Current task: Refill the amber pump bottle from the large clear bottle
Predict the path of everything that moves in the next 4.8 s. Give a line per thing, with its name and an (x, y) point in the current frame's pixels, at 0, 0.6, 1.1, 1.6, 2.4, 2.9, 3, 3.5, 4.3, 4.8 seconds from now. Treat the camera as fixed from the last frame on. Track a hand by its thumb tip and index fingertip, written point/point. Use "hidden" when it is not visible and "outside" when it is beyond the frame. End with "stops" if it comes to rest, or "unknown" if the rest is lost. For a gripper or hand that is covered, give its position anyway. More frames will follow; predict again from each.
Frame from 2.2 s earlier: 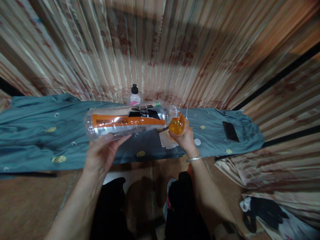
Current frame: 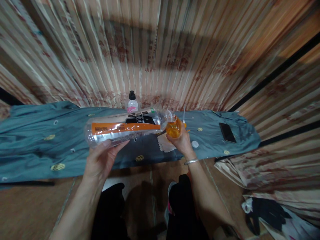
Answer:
left hand: (114, 138)/(105, 123) (111, 138)/(108, 128) (109, 137)/(107, 125) (109, 137)/(107, 124) (107, 140)/(107, 127) stops

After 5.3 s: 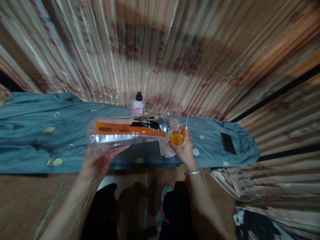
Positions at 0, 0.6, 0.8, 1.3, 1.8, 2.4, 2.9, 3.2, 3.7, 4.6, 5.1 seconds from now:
left hand: (112, 143)/(109, 123) (114, 142)/(104, 117) (114, 143)/(107, 121) (114, 143)/(109, 129) (114, 143)/(110, 127) (114, 143)/(108, 125) (114, 143)/(107, 121) (113, 144)/(108, 123) (114, 143)/(106, 120) (113, 144)/(110, 126) (116, 143)/(114, 127)

